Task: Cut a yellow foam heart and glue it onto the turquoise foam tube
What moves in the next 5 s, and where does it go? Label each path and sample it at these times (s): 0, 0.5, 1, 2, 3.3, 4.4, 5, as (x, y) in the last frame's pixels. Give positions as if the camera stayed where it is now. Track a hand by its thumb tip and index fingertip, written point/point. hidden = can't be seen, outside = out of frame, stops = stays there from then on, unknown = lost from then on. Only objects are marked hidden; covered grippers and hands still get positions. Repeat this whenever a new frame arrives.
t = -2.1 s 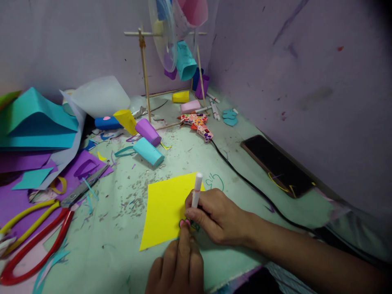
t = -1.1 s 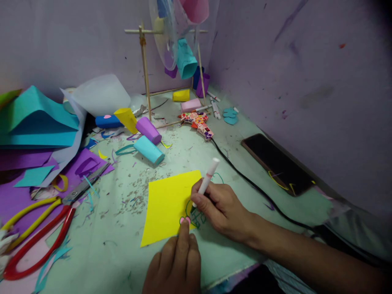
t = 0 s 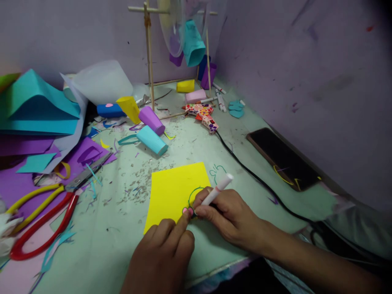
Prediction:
white marker pen: (214, 193) (219, 187) (221, 227) (222, 227) (219, 235) (229, 218) (225, 226)
small pink foam heart: (187, 212) (188, 212) (186, 212) (188, 219) hidden (189, 219) (188, 221)
left hand: (172, 243)/(188, 248) (168, 243)/(189, 244) (166, 256)/(190, 248) (187, 212)/(180, 203) (185, 218)/(181, 206) stops
right hand: (196, 208)/(192, 213) (202, 199)/(201, 209) (197, 217)/(190, 214) (199, 210)/(194, 214) (193, 228)/(183, 230) (204, 220)/(199, 224) (200, 226)/(192, 230)

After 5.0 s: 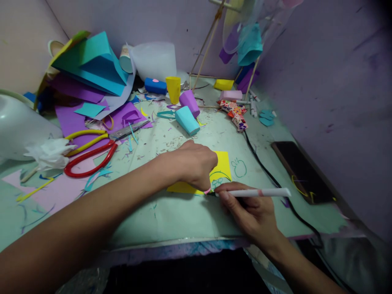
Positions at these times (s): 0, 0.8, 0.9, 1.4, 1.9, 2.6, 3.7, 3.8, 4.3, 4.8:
white marker pen: (251, 194) (306, 149) (279, 137) (257, 117) stops
small pink foam heart: (207, 191) (206, 187) (206, 187) (206, 187) (206, 187) (206, 187) (167, 137) stops
yellow foam sheet with green outlines: (218, 167) (218, 167) (218, 167) (218, 167) (218, 167) (218, 167) (218, 167) (218, 167) (204, 168) (204, 173)
left hand: (207, 185)/(202, 177) (202, 159)/(205, 161) (201, 151)/(199, 156) (194, 155)/(190, 163) (205, 192)/(204, 185) (204, 190)/(208, 187) (170, 131)/(167, 136) (166, 128)/(164, 131) (189, 160)/(176, 153) (184, 156)/(183, 155)
right hand: (222, 193)/(216, 194) (277, 134)/(273, 126) (273, 127)/(264, 116) (266, 116)/(259, 109) (222, 179)/(210, 175) (222, 177)/(210, 173) (227, 173)/(217, 169) (233, 167)/(226, 162) (256, 195)/(240, 177) (258, 193)/(236, 178)

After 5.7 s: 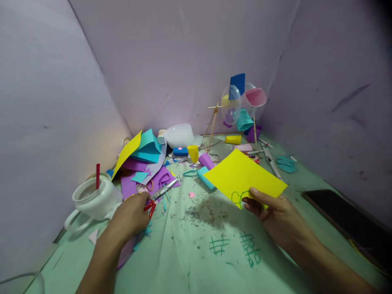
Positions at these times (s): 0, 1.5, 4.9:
yellow foam sheet with green outlines: (244, 177) (252, 166) (192, 133)
scissors with red and yellow handles: (153, 199) (186, 199) (187, 170)
left hand: (152, 203)/(151, 202) (200, 200)/(196, 191) (178, 175)/(183, 174)
right hand: (247, 189)/(251, 184) (254, 179)/(251, 176) (190, 143)/(192, 140)

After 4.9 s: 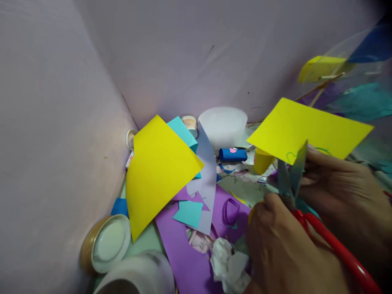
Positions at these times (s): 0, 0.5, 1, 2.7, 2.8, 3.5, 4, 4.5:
yellow foam sheet with green outlines: (309, 131) (314, 135) (311, 135) hidden (305, 134) (343, 152) (360, 155) (344, 151)
scissors with red and yellow handles: (293, 204) (274, 196) (267, 193) (272, 193) (271, 195) (363, 251) (346, 245) (358, 252)
left hand: (292, 224)/(290, 216) (282, 223)/(280, 204) (273, 215)/(272, 199) (263, 210)/(271, 204) (264, 208)/(273, 206) (380, 271)/(377, 264) (367, 267)/(338, 232) (383, 269)/(355, 240)
right hand: (298, 151)/(309, 145) (294, 157)/(298, 156) (292, 160)/(296, 159) unknown

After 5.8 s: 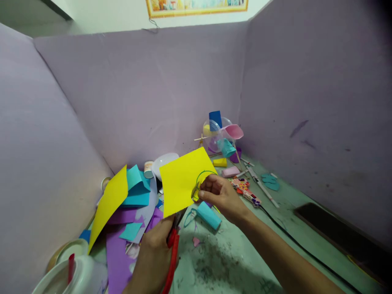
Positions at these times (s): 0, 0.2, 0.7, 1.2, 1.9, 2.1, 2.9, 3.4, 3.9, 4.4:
yellow foam sheet with green outlines: (184, 178) (183, 182) (181, 189) (181, 195) (173, 211) stops
scissors with red and yellow handles: (175, 226) (173, 229) (173, 228) (172, 230) (170, 236) (174, 239) (193, 249) (193, 251) (198, 252) (202, 263)
small yellow foam heart cutout: hidden hidden hidden hidden (218, 198) (227, 220) (218, 256) (215, 273) (219, 271) (233, 232)
left hand: (174, 229)/(181, 225) (174, 230)/(182, 216) (178, 230)/(184, 230) (176, 234)/(180, 238) (182, 244)/(179, 239) unknown
right hand: (197, 195)/(203, 191) (199, 197)/(203, 191) (205, 196)/(200, 184) (208, 197)/(197, 180) (219, 199)/(220, 194) (229, 220)/(231, 215) (220, 259)/(223, 253) (221, 284)/(214, 270) (217, 275)/(219, 272) (231, 234)/(230, 233)

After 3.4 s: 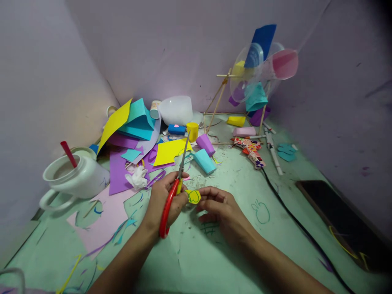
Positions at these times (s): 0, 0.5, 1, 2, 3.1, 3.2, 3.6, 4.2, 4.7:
scissors with red and yellow handles: (179, 178) (185, 180) (186, 190) (190, 196) (189, 198) (189, 198) (189, 201) (179, 195) (192, 193)
small yellow foam heart cutout: (194, 197) (199, 196) (224, 173) (215, 181) (214, 183) (214, 183) (225, 184) (222, 176) (227, 180)
left hand: (189, 194)/(190, 176) (193, 192)/(192, 181) (184, 202)/(189, 180) (181, 204)/(192, 186) (182, 206)/(194, 191) (182, 206)/(194, 191) (183, 208)/(195, 196) (187, 198)/(187, 185) (187, 205)/(194, 186)
right hand: (197, 204)/(195, 195) (196, 198)/(199, 198) (222, 174)/(221, 174) (215, 191)/(212, 185) (215, 189)/(214, 187) (215, 189)/(214, 187) (215, 188)/(217, 188) (220, 178)/(214, 181) (221, 184)/(220, 181)

